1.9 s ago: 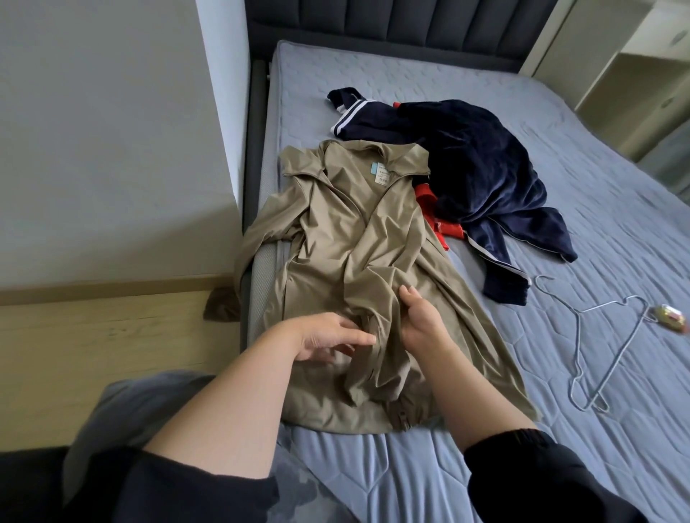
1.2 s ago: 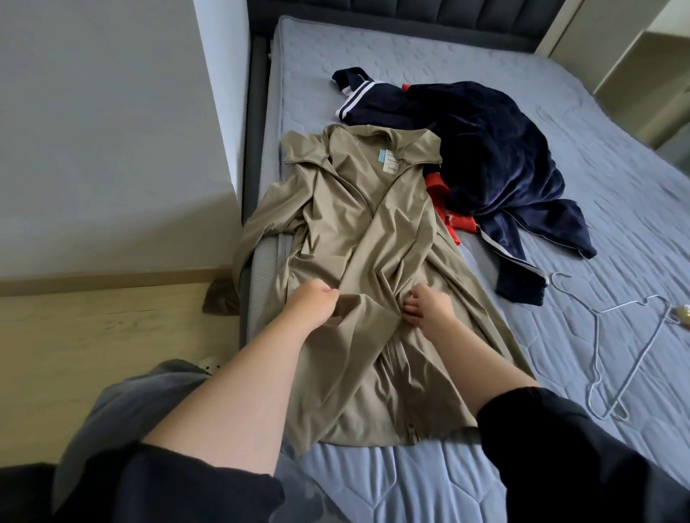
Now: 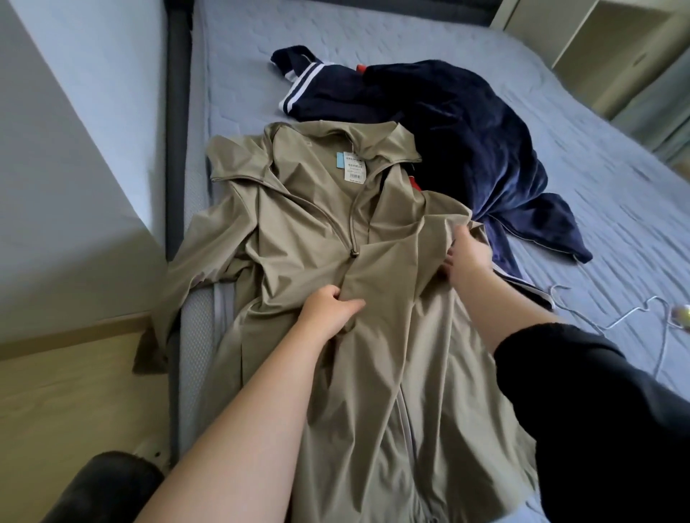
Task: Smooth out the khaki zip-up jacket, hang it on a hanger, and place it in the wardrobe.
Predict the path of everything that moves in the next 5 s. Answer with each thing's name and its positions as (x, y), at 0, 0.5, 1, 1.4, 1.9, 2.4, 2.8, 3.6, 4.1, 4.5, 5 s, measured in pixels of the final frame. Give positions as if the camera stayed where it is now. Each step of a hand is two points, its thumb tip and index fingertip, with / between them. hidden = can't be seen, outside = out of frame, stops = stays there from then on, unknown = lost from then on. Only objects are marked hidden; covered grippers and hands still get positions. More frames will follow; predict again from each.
khaki zip-up jacket: (361, 302) (360, 304) (360, 310) (359, 313) (360, 319) (363, 323) (362, 322) (360, 316) (362, 315) (361, 309) (362, 309)
left hand: (362, 302)/(354, 307) (348, 311)/(341, 324) (354, 353)/(331, 362) (338, 346)/(327, 369) (329, 357)/(338, 371) (360, 411)/(355, 415) (319, 353)/(331, 352) (297, 431)/(298, 406) (345, 323)/(336, 332) (363, 312)/(350, 292) (370, 321)/(364, 325)
right hand: (452, 217)/(452, 239) (400, 272)/(397, 275) (386, 347)/(382, 343) (407, 345)/(408, 358) (416, 347)/(401, 365) (407, 362)/(408, 378) (394, 371)/(384, 393) (399, 417)/(394, 431) (437, 310)/(442, 324) (439, 231)/(440, 249) (426, 219)/(422, 242)

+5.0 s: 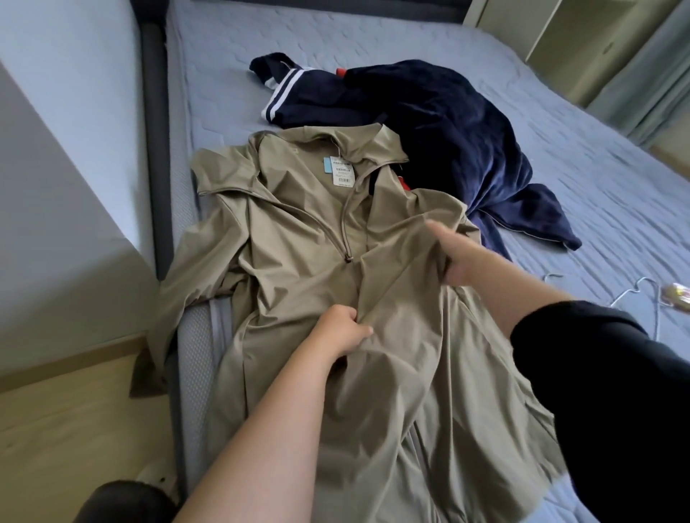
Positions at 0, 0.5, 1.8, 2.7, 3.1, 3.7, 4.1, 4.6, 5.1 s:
white wire hanger: (634, 302) (634, 302) (525, 208) (550, 249) (372, 350) (376, 310) (413, 301) (402, 296) (407, 306)
left hand: (372, 325)/(365, 330) (455, 340)/(425, 328) (323, 363)/(327, 349) (336, 372)/(341, 359) (277, 354)/(290, 362) (319, 315)/(341, 321) (284, 279)/(302, 262) (284, 220)/(267, 194) (241, 219)/(257, 221)
right hand: (419, 218)/(416, 241) (495, 273)/(492, 276) (576, 298)/(571, 283) outside (518, 400)/(515, 374) (425, 286)/(435, 287) (447, 280)/(445, 292) (438, 273)/(437, 288) (442, 278)/(431, 296)

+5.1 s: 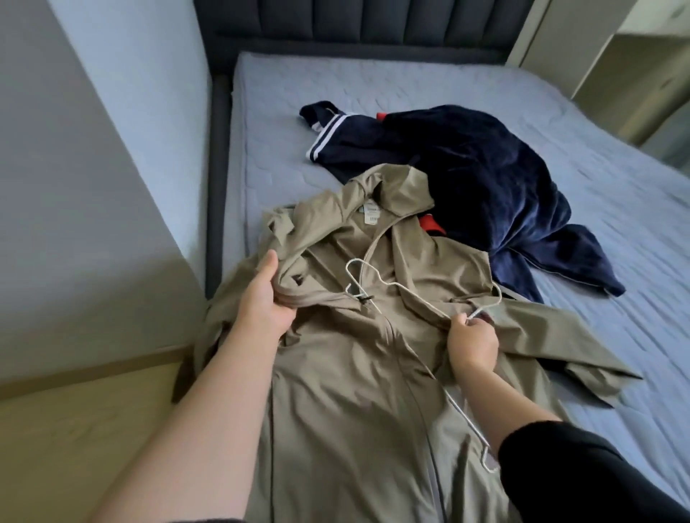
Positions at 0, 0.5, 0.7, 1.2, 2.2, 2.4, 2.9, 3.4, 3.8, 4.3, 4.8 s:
khaki zip-up jacket: (383, 350) (383, 381) (384, 392) (384, 414) (369, 434) (373, 429) (384, 411) (394, 402) (391, 430) (346, 406) hidden
white wire hanger: (433, 340) (445, 301) (451, 293) (391, 318) (325, 321) (290, 311) (297, 312) (335, 342) (327, 332) (278, 258) hidden
left hand: (280, 250)/(293, 252) (276, 288)/(295, 286) (284, 304)/(304, 306) (344, 359)/(366, 340) (265, 315)/(279, 318) (224, 317)/(236, 322) (234, 329)/(248, 334) (286, 344)/(295, 352) (280, 341)/(293, 363) (192, 253)/(208, 267) unknown
right hand: (467, 315)/(455, 332) (467, 255)/(471, 291) (479, 243)/(477, 282) (385, 259)/(386, 287) (302, 281)/(321, 310) (375, 255)/(368, 249) (390, 313)/(393, 315) (488, 238)/(489, 240) (331, 320)/(306, 323) (342, 219)/(348, 240) unknown

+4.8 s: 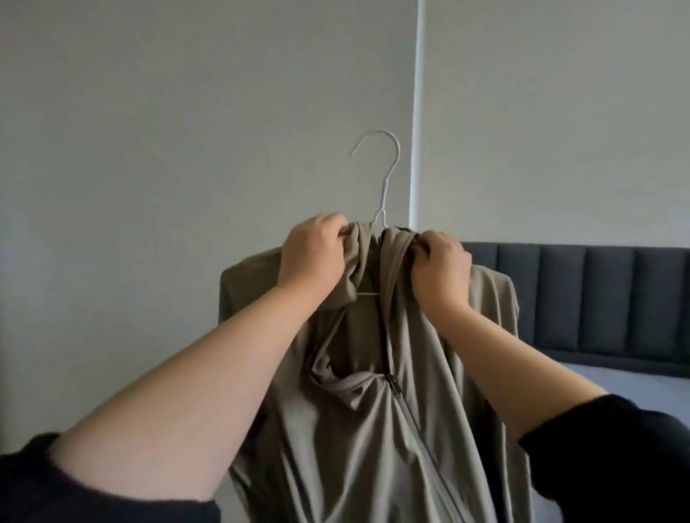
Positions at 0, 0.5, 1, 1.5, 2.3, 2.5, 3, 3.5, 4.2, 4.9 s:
khaki zip-up jacket: (377, 399) (266, 426) (259, 438) (293, 457) (315, 478) (318, 482) (314, 488) (342, 505) (336, 500) (368, 449)
white wire hanger: (375, 259) (296, 292) (265, 286) (297, 316) (329, 296) (328, 295) (354, 311) (372, 319) (359, 311) (394, 262)
left hand: (331, 231)/(337, 233) (243, 276)/(247, 285) (207, 265)/(212, 275) (242, 288)/(247, 299) (271, 285)/(260, 301) (262, 280)/(246, 296) (279, 286)/(281, 292) (297, 290)/(296, 298) (286, 298)/(286, 305) (292, 266)/(290, 278)
right hand: (430, 248)/(418, 252) (300, 268)/(307, 289) (321, 292)/(336, 314) (316, 317)/(333, 334) (356, 280)/(368, 293) (351, 269)/(364, 279) (404, 300)/(410, 335) (379, 319)/(384, 330) (400, 307)/(410, 326) (460, 258)/(453, 269)

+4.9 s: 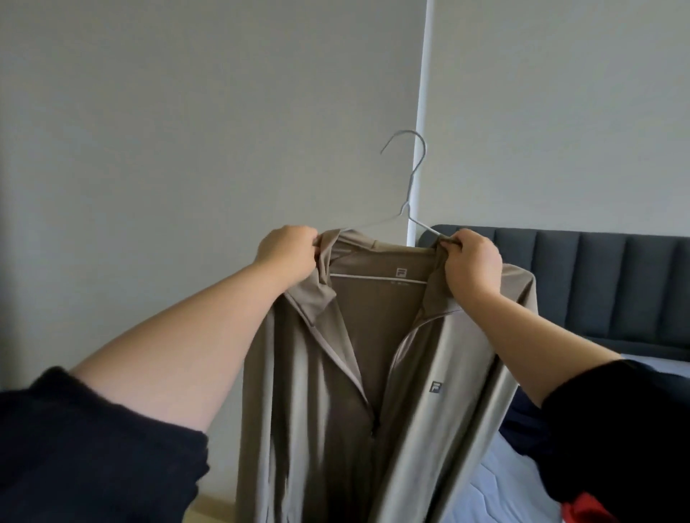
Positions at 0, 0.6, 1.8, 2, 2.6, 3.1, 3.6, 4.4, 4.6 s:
khaki zip-up jacket: (372, 399) (505, 328) outside outside outside outside outside outside outside
white wire hanger: (399, 243) (542, 108) (505, 486) stops
left hand: (309, 244)/(307, 254) (413, 121)/(411, 123) outside/(482, 508) outside outside outside outside outside outside
right hand: (458, 240)/(451, 250) (669, 98)/(650, 86) outside outside outside outside outside outside outside

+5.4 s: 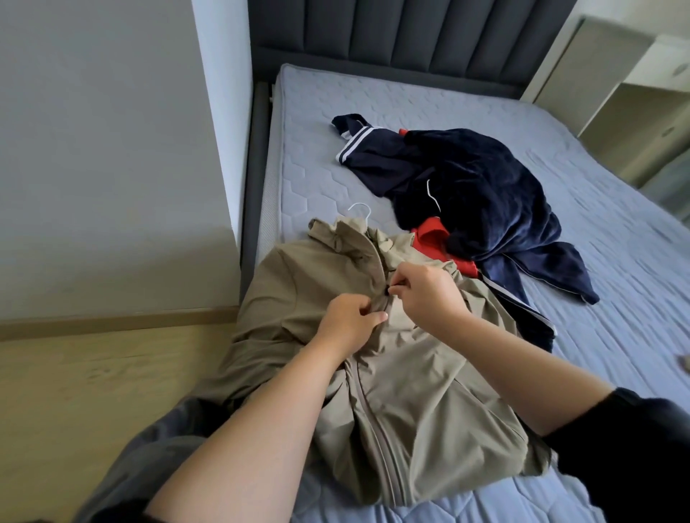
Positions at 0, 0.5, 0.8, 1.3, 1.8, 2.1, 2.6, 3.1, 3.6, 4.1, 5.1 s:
khaki zip-up jacket: (377, 361) (378, 361) (377, 364) (374, 365) (364, 362) (359, 357) (364, 339) (240, 250) hidden hidden hidden
white wire hanger: (364, 229) (364, 229) (364, 229) (364, 229) (364, 229) (359, 231) (349, 213) outside hidden hidden hidden
left hand: (382, 310)/(359, 319) (375, 304)/(362, 296) (360, 315)/(340, 322) (349, 336)/(330, 337) (332, 282)/(327, 285) (338, 290)/(335, 291) (347, 284)/(340, 295) (186, 161)/(179, 165) unknown
right hand: (394, 286)/(395, 288) (389, 270)/(395, 274) (390, 271)/(392, 275) (386, 268)/(388, 269) (409, 263)/(419, 254) (398, 276)/(401, 270) (399, 232)/(392, 239) outside unknown

